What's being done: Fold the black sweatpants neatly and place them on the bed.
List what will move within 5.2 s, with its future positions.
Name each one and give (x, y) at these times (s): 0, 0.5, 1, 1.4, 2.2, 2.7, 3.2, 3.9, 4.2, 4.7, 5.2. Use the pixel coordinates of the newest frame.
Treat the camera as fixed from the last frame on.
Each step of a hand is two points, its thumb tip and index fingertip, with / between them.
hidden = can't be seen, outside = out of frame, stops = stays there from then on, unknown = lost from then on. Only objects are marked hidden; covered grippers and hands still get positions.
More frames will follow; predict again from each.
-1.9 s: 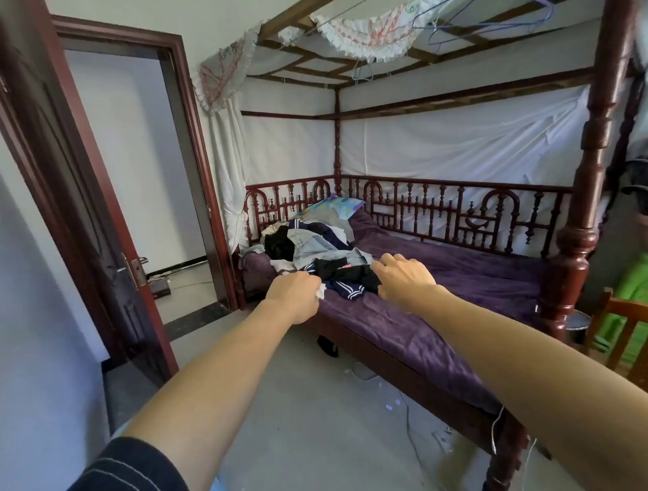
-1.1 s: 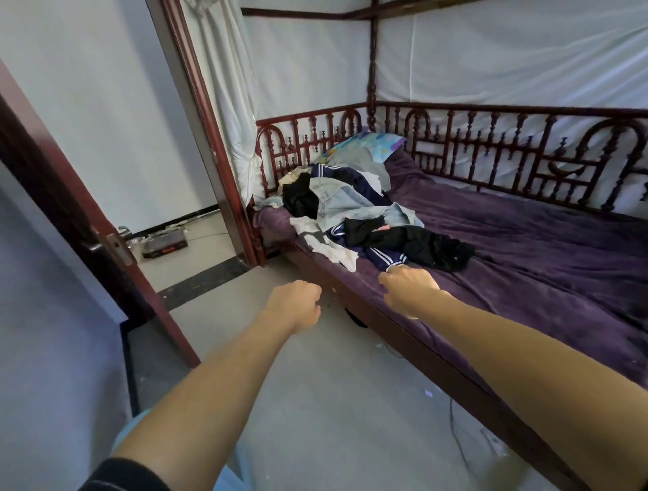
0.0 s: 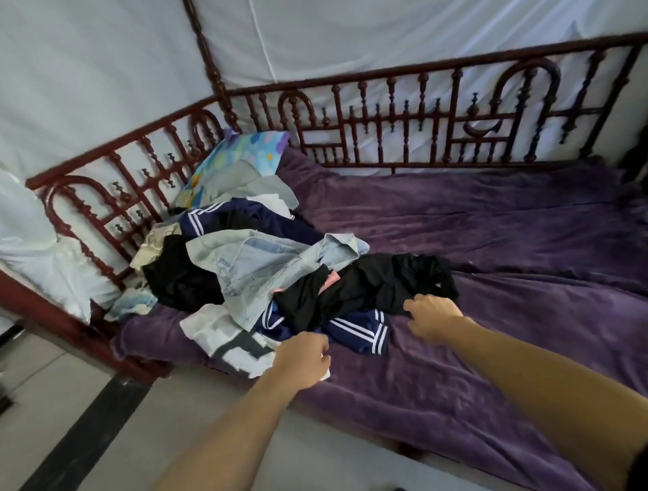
black sweatpants with pink stripes: (359, 285) (359, 285) (359, 285) (395, 289) (419, 327) (422, 283) (413, 242) (468, 247) (548, 316) (578, 377) (539, 388)
left hand: (327, 352)/(325, 346) (344, 288)/(343, 289) (368, 283)/(370, 280) (395, 275)/(396, 274) (459, 287)/(453, 292) (469, 259)/(484, 254) (446, 145)/(454, 152) (509, 127)/(536, 124) (599, 208)/(617, 209) outside (466, 325)/(459, 317)
right hand: (410, 317)/(409, 308) (420, 293)/(424, 289) (427, 288)/(433, 283) (438, 313)/(443, 308) (479, 375)/(489, 380) (510, 285)/(528, 293) (500, 289)/(519, 295) (603, 262)/(612, 260) outside outside (581, 333)/(579, 323)

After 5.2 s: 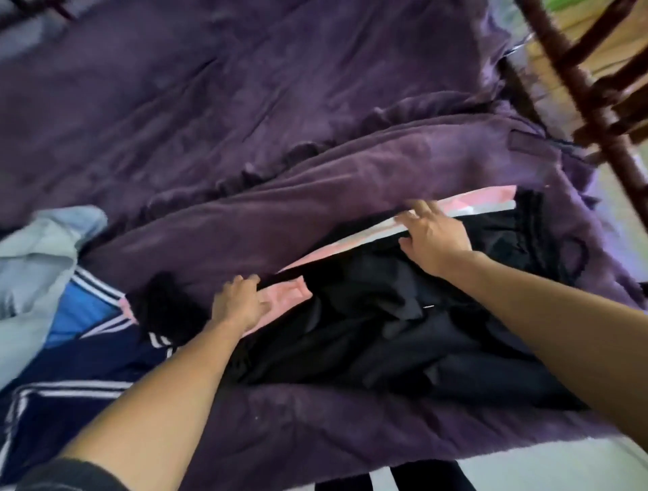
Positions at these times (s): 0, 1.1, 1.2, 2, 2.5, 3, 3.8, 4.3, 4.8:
black sweatpants with pink stripes: (380, 319) (331, 292) (323, 297) (268, 261) (293, 265) (301, 311) (289, 340) (246, 351) (279, 345)
left hand: (267, 300)/(257, 286) (208, 278)/(214, 272) (170, 296)/(175, 292) (109, 261)/(96, 256) (153, 323)/(159, 307) (44, 437)/(55, 441) (106, 427)/(111, 421) (82, 394)/(76, 395) (93, 399)/(102, 390)
right hand: (401, 239)/(398, 217) (290, 281)/(290, 260) (290, 292)/(291, 276) (248, 183)/(261, 188) (203, 356)/(217, 324) (204, 456)/(198, 445) (249, 425)/(255, 409) (186, 365)/(196, 342) (242, 420)/(250, 383)

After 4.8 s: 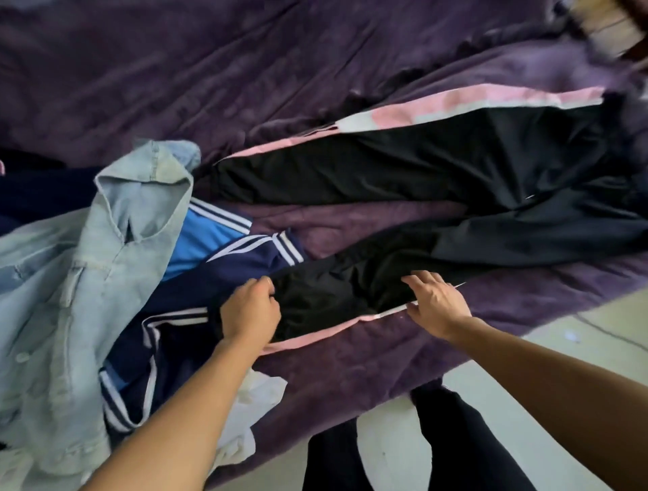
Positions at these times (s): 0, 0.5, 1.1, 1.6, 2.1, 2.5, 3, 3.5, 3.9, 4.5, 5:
black sweatpants with pink stripes: (471, 202) (480, 199) (510, 211) (521, 179) (467, 152) (450, 155) (394, 164) (382, 152) (389, 156) (468, 136) (491, 155)
left hand: (267, 295)/(269, 289) (462, 299)/(467, 273) (486, 318)/(487, 321) (446, 174)/(451, 172) (415, 138)/(409, 123) (376, 271)/(361, 265) (298, 268)/(303, 256) (216, 160)/(192, 161) (233, 169)/(220, 166) (444, 120)/(424, 108) (354, 164)/(324, 154)
right hand: (407, 305)/(403, 275) (633, 259)/(619, 231) outside outside (576, 119)/(573, 98) (456, 194)/(448, 194) (345, 200)/(349, 208) (313, 134)/(317, 126) (318, 185)/(323, 157) (472, 147)/(470, 133) (429, 179)/(427, 148)

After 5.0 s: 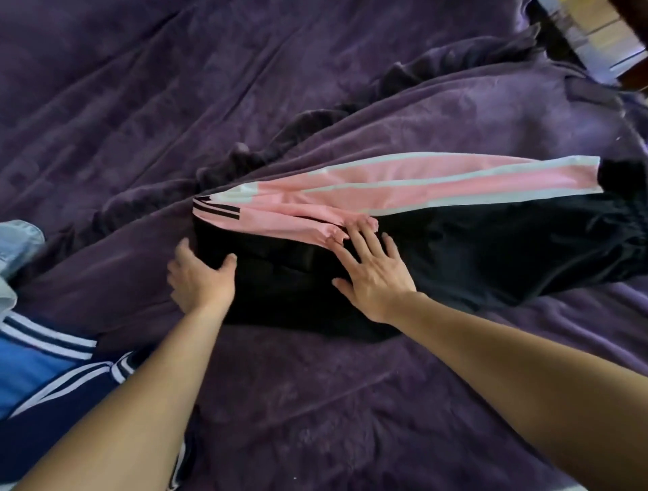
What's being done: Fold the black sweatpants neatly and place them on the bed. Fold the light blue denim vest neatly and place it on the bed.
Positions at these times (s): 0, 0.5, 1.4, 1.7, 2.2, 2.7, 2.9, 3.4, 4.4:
black sweatpants with pink stripes: (420, 248) (429, 241) (460, 246) (487, 247) (583, 249) (547, 240) (559, 214) stops
left hand: (232, 256)/(190, 244) (300, 198)/(281, 219) (430, 221)/(393, 208) (464, 195)/(466, 196) (612, 201)/(617, 153) (571, 235)/(566, 196) (554, 266)/(533, 249) outside outside
right hand: (336, 276)/(334, 231) (432, 227)/(440, 199) (623, 194)/(635, 179) (647, 233)/outside outside (639, 302)/(644, 266) outside outside/(413, 480) outside

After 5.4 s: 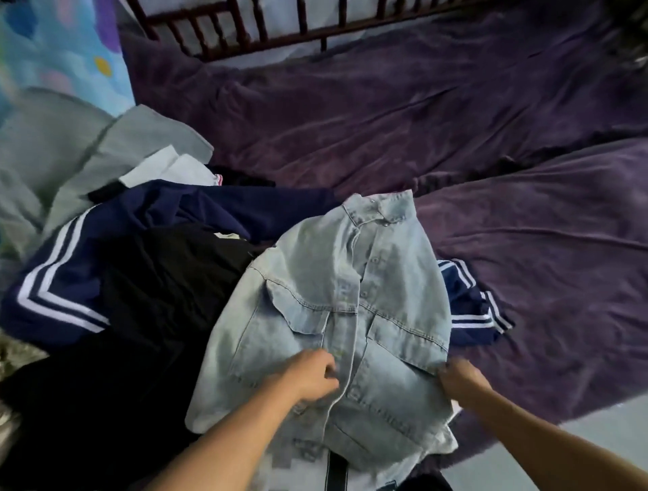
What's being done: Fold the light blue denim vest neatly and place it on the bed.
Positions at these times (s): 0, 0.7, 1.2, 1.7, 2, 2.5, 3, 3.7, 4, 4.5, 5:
light blue denim vest: (339, 324) (348, 324) (350, 329) (347, 328) (346, 330) (348, 329) (345, 326) (346, 333) (362, 320) (395, 328) (592, 311)
left hand: (336, 379)/(334, 369) (326, 233)/(317, 227) (381, 282)/(351, 279) (301, 231)/(304, 225) (337, 249)/(339, 245) (408, 270)/(411, 269) (361, 214)/(364, 217) (359, 233)/(346, 220) (359, 231)/(351, 225) (410, 241)/(398, 250) unknown
right hand: (443, 376)/(445, 382) (416, 238)/(418, 244) (373, 211)/(378, 220) (399, 265)/(398, 265) (423, 266)/(429, 268) (424, 338)/(417, 335) (416, 266)/(414, 279) (435, 256)/(448, 264) (476, 244)/(479, 250) outside unknown

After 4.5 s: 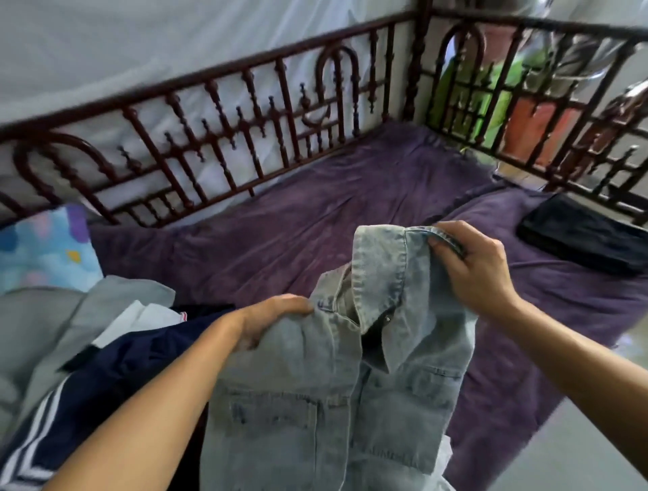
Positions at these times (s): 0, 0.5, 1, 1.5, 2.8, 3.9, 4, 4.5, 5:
light blue denim vest: (344, 385) (383, 351) (517, 352) (546, 370) (522, 259) (488, 277) (485, 283) (483, 287) (488, 289)
left hand: (315, 311)/(316, 320) (269, 189)/(220, 167) (272, 66)/(217, 143) (436, 55)/(371, 90) (500, 190)/(496, 186) (467, 305)/(450, 291) (460, 310)/(448, 296) (462, 323)/(456, 318) (558, 351)/(536, 347)
right hand: (433, 239)/(428, 229) outside/(621, 106) outside outside (587, 228)/(587, 234) (512, 205)/(509, 215) (494, 227)/(497, 237) (536, 247)/(537, 251) (564, 263)/(572, 252)

